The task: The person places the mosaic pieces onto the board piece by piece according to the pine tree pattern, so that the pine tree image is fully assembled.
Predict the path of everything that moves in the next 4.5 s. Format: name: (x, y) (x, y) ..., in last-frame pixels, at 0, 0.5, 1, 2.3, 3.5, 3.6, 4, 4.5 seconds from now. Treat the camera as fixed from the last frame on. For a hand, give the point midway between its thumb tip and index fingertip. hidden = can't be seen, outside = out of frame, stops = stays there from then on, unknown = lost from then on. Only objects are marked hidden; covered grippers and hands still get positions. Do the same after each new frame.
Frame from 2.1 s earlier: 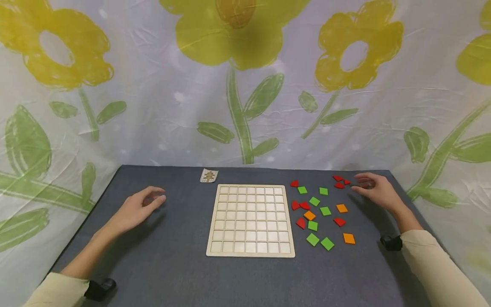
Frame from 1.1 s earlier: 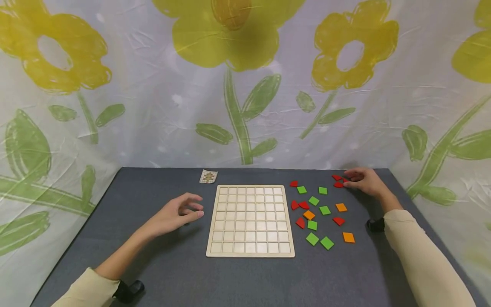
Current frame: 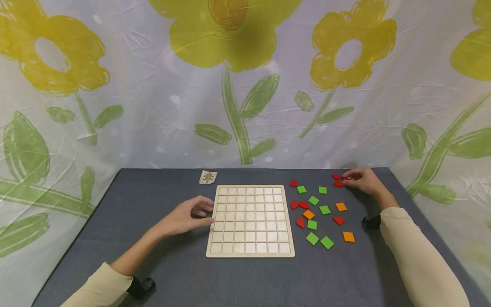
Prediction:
small red triangle tile: (348, 178) (349, 177) (348, 179) (318, 187) (290, 189) (287, 189) (277, 189) (262, 188)
right hand: (335, 180) (339, 178) (338, 180) (309, 189) (283, 189) (281, 189) (272, 187) (258, 186)

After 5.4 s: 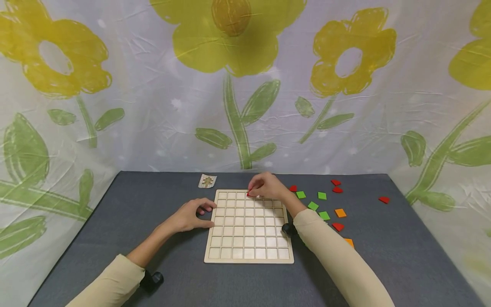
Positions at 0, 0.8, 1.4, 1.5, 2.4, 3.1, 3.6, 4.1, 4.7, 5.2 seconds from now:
right hand: (244, 191) (243, 194) (245, 192) (247, 190) (285, 188) (291, 198) (288, 204) (286, 209) (290, 209) (292, 211)

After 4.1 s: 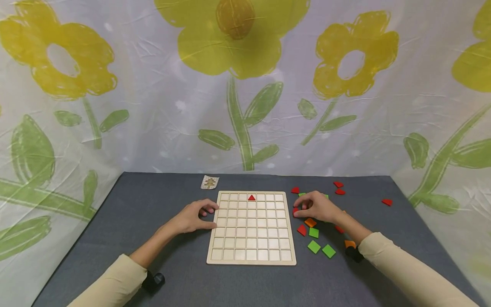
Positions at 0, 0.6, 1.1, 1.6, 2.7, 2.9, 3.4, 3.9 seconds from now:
red trapezoid tile: (295, 211) (298, 212) (298, 213) (298, 210) (292, 206) (289, 204) (285, 202) (277, 200)
right hand: (288, 211) (293, 211) (295, 212) (295, 209) (287, 203) (284, 201) (281, 199) (272, 197)

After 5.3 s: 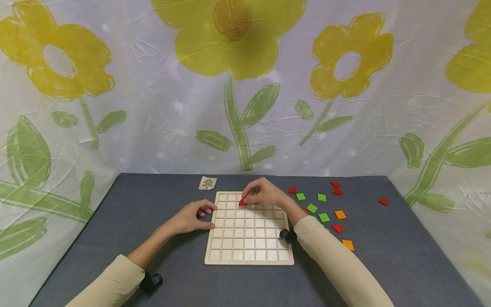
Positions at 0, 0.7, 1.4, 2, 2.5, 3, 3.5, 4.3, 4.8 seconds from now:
right hand: (239, 199) (237, 202) (237, 202) (237, 202) (241, 199) (257, 195) (280, 194) (295, 202) (296, 205)

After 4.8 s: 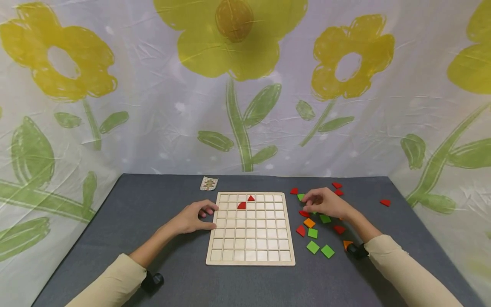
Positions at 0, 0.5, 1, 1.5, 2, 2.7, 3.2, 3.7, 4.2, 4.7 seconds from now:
red trapezoid tile: (304, 213) (304, 213) (304, 211) (304, 211) (303, 209) (298, 206) (293, 204) (284, 204) (274, 203) (262, 204)
right hand: (297, 206) (297, 212) (297, 212) (296, 211) (296, 209) (290, 206) (285, 205) (277, 203) (268, 200) (256, 201)

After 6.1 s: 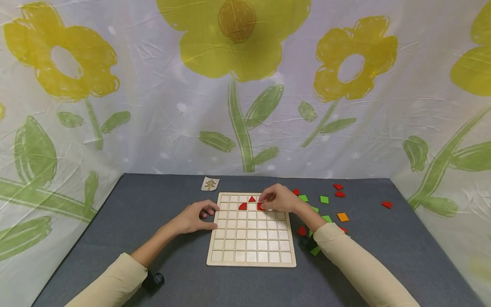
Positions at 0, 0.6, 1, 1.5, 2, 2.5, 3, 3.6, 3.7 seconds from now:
right hand: (255, 204) (255, 206) (256, 205) (275, 203) (296, 207) (307, 207) (306, 211) stops

